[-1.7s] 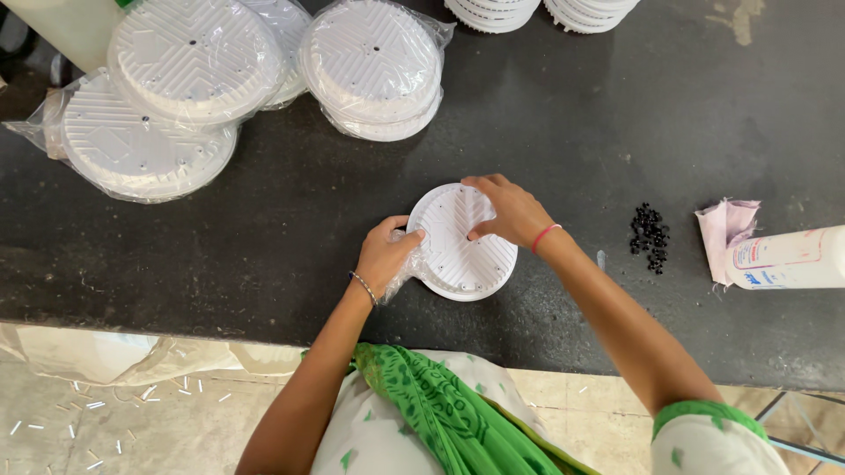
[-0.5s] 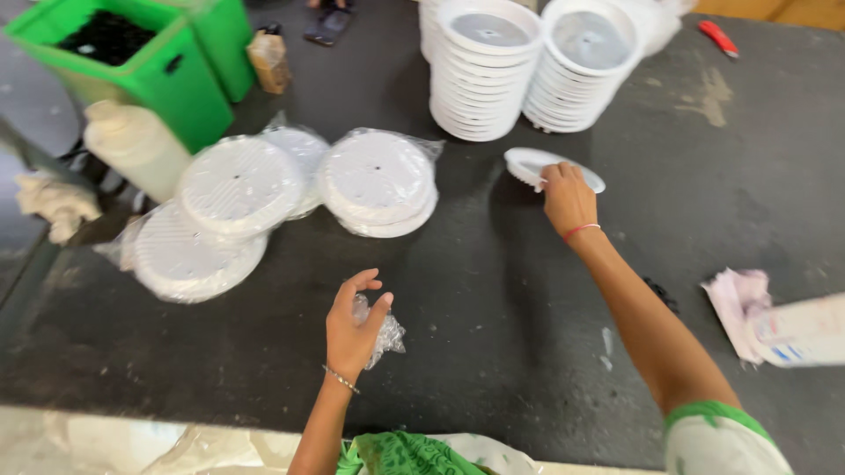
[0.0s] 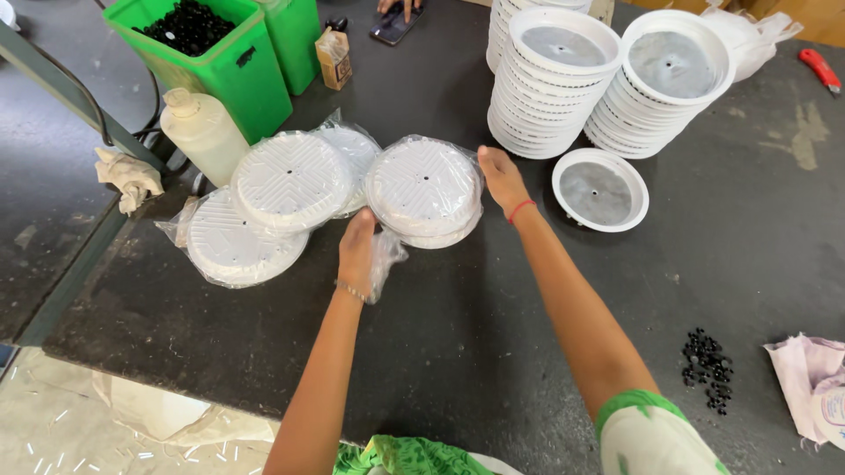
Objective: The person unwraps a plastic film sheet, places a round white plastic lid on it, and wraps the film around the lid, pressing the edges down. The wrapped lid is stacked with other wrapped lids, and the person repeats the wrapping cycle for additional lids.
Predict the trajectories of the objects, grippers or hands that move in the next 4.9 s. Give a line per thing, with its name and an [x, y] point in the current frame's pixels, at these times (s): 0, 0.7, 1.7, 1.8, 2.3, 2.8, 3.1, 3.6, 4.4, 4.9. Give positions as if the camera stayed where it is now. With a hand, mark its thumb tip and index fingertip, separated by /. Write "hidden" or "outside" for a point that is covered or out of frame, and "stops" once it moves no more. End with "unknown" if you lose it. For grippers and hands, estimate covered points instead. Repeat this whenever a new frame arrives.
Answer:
round white plastic lid: [424, 183] [463, 304] [468, 331] [470, 320] [469, 315] [466, 305] [455, 327] [470, 335] [471, 333] [526, 332]
round white plastic lid: hidden [480, 304] [490, 331] [495, 321] [489, 317] [493, 306] hidden hidden hidden hidden
clear plastic film bag: [383, 260] [452, 365] [408, 336] [400, 323] [383, 350] [418, 334] hidden hidden hidden hidden
clear plastic film bag: [424, 185] [467, 307] [475, 334] [478, 322] [474, 318] [474, 308] [462, 331] [484, 343] [480, 343] [435, 316]
left hand: [375, 211]/[378, 200] [469, 313]/[460, 268] [465, 282]/[461, 274] [466, 278]/[460, 264] [469, 316]/[471, 310] [429, 284]/[427, 282] [471, 293]/[469, 290] [504, 306]/[498, 301] [442, 289]/[439, 286] [364, 287]/[382, 274]
right hand: [478, 140]/[474, 153] [496, 282]/[490, 249] [502, 283]/[504, 277] [503, 278]/[508, 261] [493, 319]/[491, 306] [546, 300]/[548, 293] [528, 328]/[514, 312] [539, 374]/[531, 377] [537, 335]/[526, 334] [592, 361]/[585, 359]

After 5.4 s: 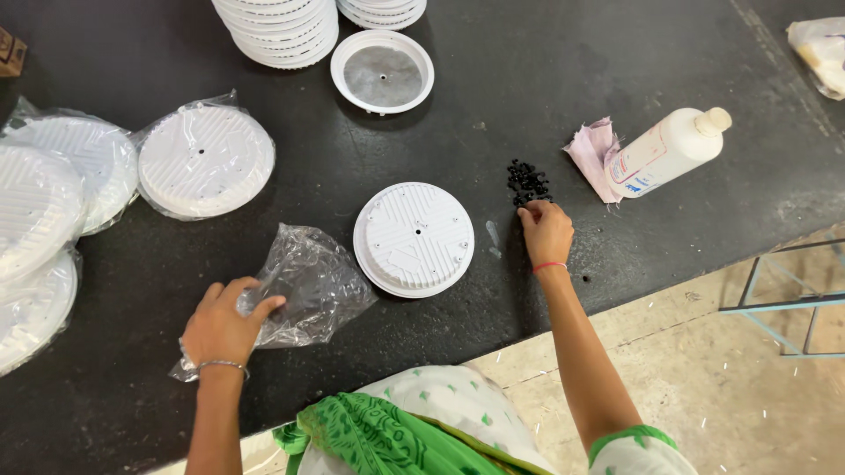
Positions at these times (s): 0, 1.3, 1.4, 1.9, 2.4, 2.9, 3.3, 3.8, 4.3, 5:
round white plastic lid: [415, 237] [426, 234] [426, 234] [428, 240] [455, 236] [518, 186] [416, 64] [388, 64] [385, 77] [385, 77]
round white plastic lid: hidden hidden hidden hidden [408, 242] [408, 242] [408, 242] [408, 242] [412, 240] [382, 257]
clear plastic film bag: [298, 290] [342, 324] [347, 326] [356, 318] [375, 324] [278, 306] [289, 300] [289, 302] [287, 308] [279, 319]
small black grommet: [524, 207] [425, 228] [426, 228] [443, 228] [456, 229] [506, 182] hidden hidden hidden hidden
left hand: [280, 300]/[253, 287] [355, 303]/[346, 288] [359, 306]/[356, 275] [370, 299]/[364, 253] [386, 306]/[399, 257] [274, 285]/[276, 260] [276, 284]/[275, 274] [276, 286]/[274, 277] [295, 287]/[286, 283] [303, 262]/[303, 260]
right hand: [524, 210]/[530, 208] [429, 226]/[419, 180] [429, 230]/[414, 180] [434, 237]/[412, 185] [503, 215]/[489, 220] [565, 205]/[555, 196] [425, 113]/[419, 104] [398, 112]/[389, 105] [395, 261]/[386, 234] [447, 230]/[426, 225]

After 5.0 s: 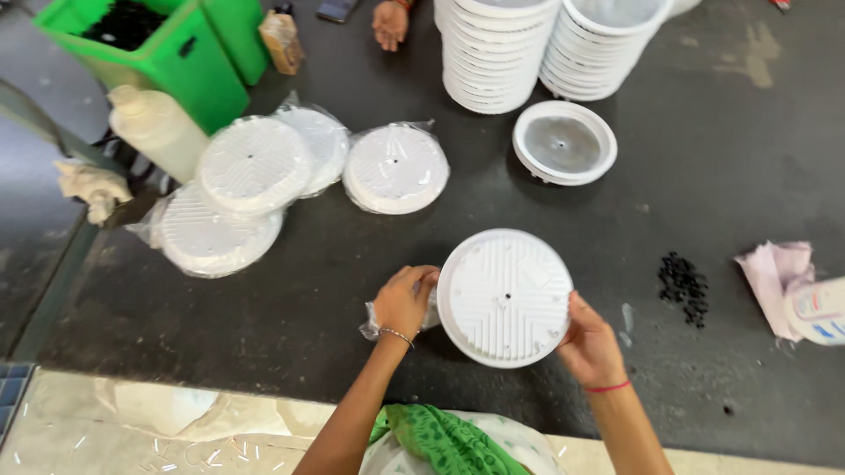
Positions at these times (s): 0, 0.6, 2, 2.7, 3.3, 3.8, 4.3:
round white plastic lid: [506, 298] [465, 299] [483, 304] [499, 293] [496, 271] [486, 308] [469, 302]
clear plastic film bag: [396, 317] [387, 334] [392, 338] hidden hidden [386, 329] [382, 326]
handful of small black grommets: hidden hidden [683, 258] [531, 141] [384, 29] hidden hidden
left hand: [434, 276]/[433, 274] [414, 271]/[412, 272] [432, 282]/[426, 301] [461, 302]/[453, 317] [454, 285]/[447, 299] [439, 291]/[438, 295] [421, 273]/[412, 288]
right hand: [574, 296]/[554, 284] [649, 283]/[658, 270] [687, 243]/[688, 243] [413, 90]/[412, 87] outside [511, 32]/[497, 25] [687, 321]/[689, 314]

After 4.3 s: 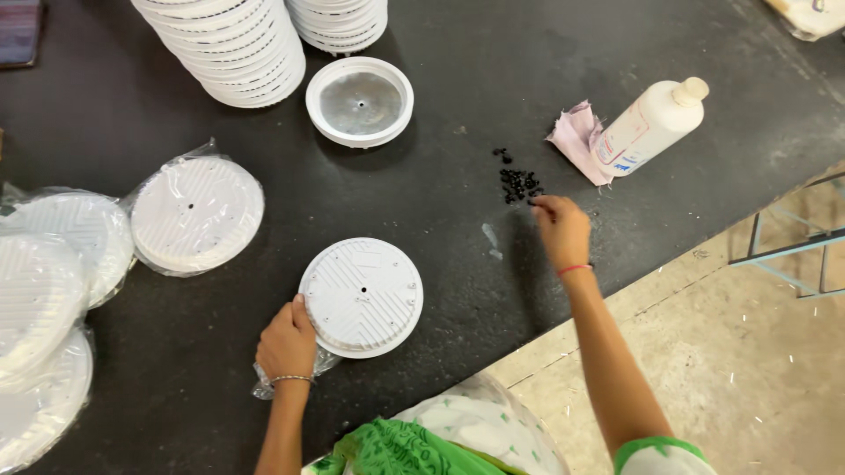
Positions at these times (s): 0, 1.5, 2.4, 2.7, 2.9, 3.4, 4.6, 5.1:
round white plastic lid: [360, 297] [368, 292] [362, 298] [363, 297] [364, 296] [367, 295] [351, 101] [355, 98]
clear plastic film bag: [291, 369] [297, 360] [300, 358] [300, 359] [299, 360] [290, 368] outside hidden
small black grommet: [532, 202] [459, 216] [374, 281] [376, 282] [379, 280] [382, 284] hidden hidden
left hand: [299, 297]/[302, 314] [313, 288]/[315, 307] [318, 285]/[321, 307] [317, 287]/[320, 308] [317, 288]/[319, 309] [315, 293]/[314, 308] outside [228, 434]/[226, 432]
right hand: [539, 208]/[538, 201] [463, 219]/[461, 207] [384, 280]/[372, 279] [381, 274]/[360, 240] [384, 281]/[354, 238] [382, 273]/[351, 218] [376, 113]/[370, 98] [381, 188]/[378, 182]

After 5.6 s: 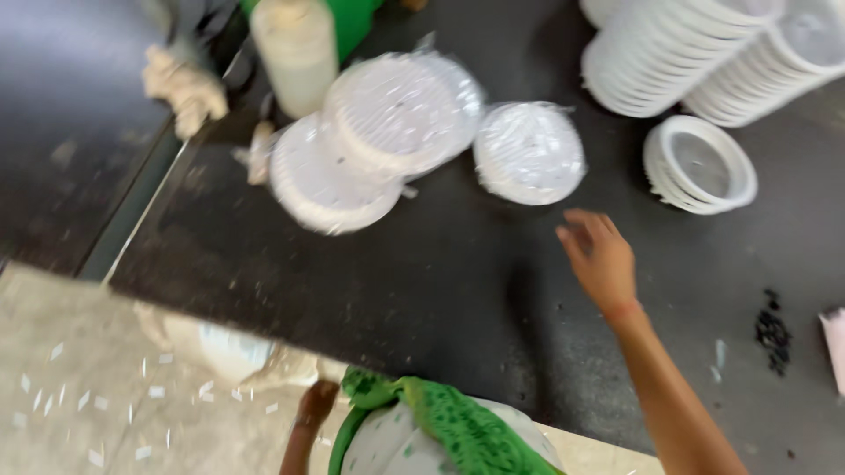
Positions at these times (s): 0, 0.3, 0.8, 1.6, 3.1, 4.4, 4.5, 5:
round white plastic lid: [529, 152] [523, 152] [551, 285] [606, 309] [604, 325] [616, 322] [615, 324] [607, 325]
round white plastic lid: hidden hidden [530, 288] [595, 285] [595, 313] hidden hidden hidden
clear plastic film bag: [529, 152] [523, 152] [547, 282] [596, 306] [593, 318] [590, 313] [586, 314] [600, 328]
left hand: [351, 366]/[348, 378] [338, 384]/[338, 395] [473, 268]/[463, 251] [577, 315]/[533, 258] [572, 305]/[567, 288] [619, 275]/[609, 275] [632, 277]/[614, 273] [591, 274]/[588, 263]
right hand: [564, 234]/[572, 219] [549, 162]/[567, 158] [590, 294]/[593, 268] [621, 285]/[635, 262] [594, 313]/[595, 292] [599, 319]/[609, 304] [603, 338]/[613, 333] [638, 358]/[622, 324]

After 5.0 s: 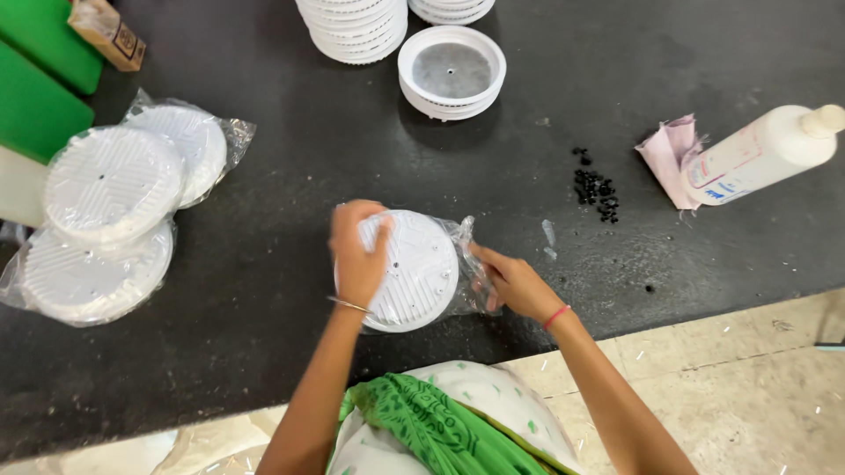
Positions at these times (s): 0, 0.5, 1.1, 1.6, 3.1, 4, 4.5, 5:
round white plastic lid: [397, 269] [400, 267] [473, 217] [471, 218] [471, 218] [473, 219] [473, 219] [545, 221]
clear plastic film bag: [420, 269] [417, 264] [348, 243] [334, 240] [393, 267] [394, 274] [402, 272] [387, 278]
small black grommet: hidden hidden hidden [592, 163] [486, 209] [483, 213] [513, 215] [541, 216]
left hand: [385, 227]/[376, 219] [339, 246]/[335, 248] [257, 241]/[257, 245] [348, 274]/[324, 261] [399, 256]/[388, 246] [395, 264]/[387, 263] [403, 266]/[412, 226] [397, 266]/[420, 231]
right hand: [491, 273]/[468, 249] [457, 241]/[454, 244] [526, 242]/[519, 244] [589, 160]/[596, 147] [494, 205]/[490, 206] [488, 215]/[474, 164] [484, 216]/[477, 149] [603, 206]/[591, 209]

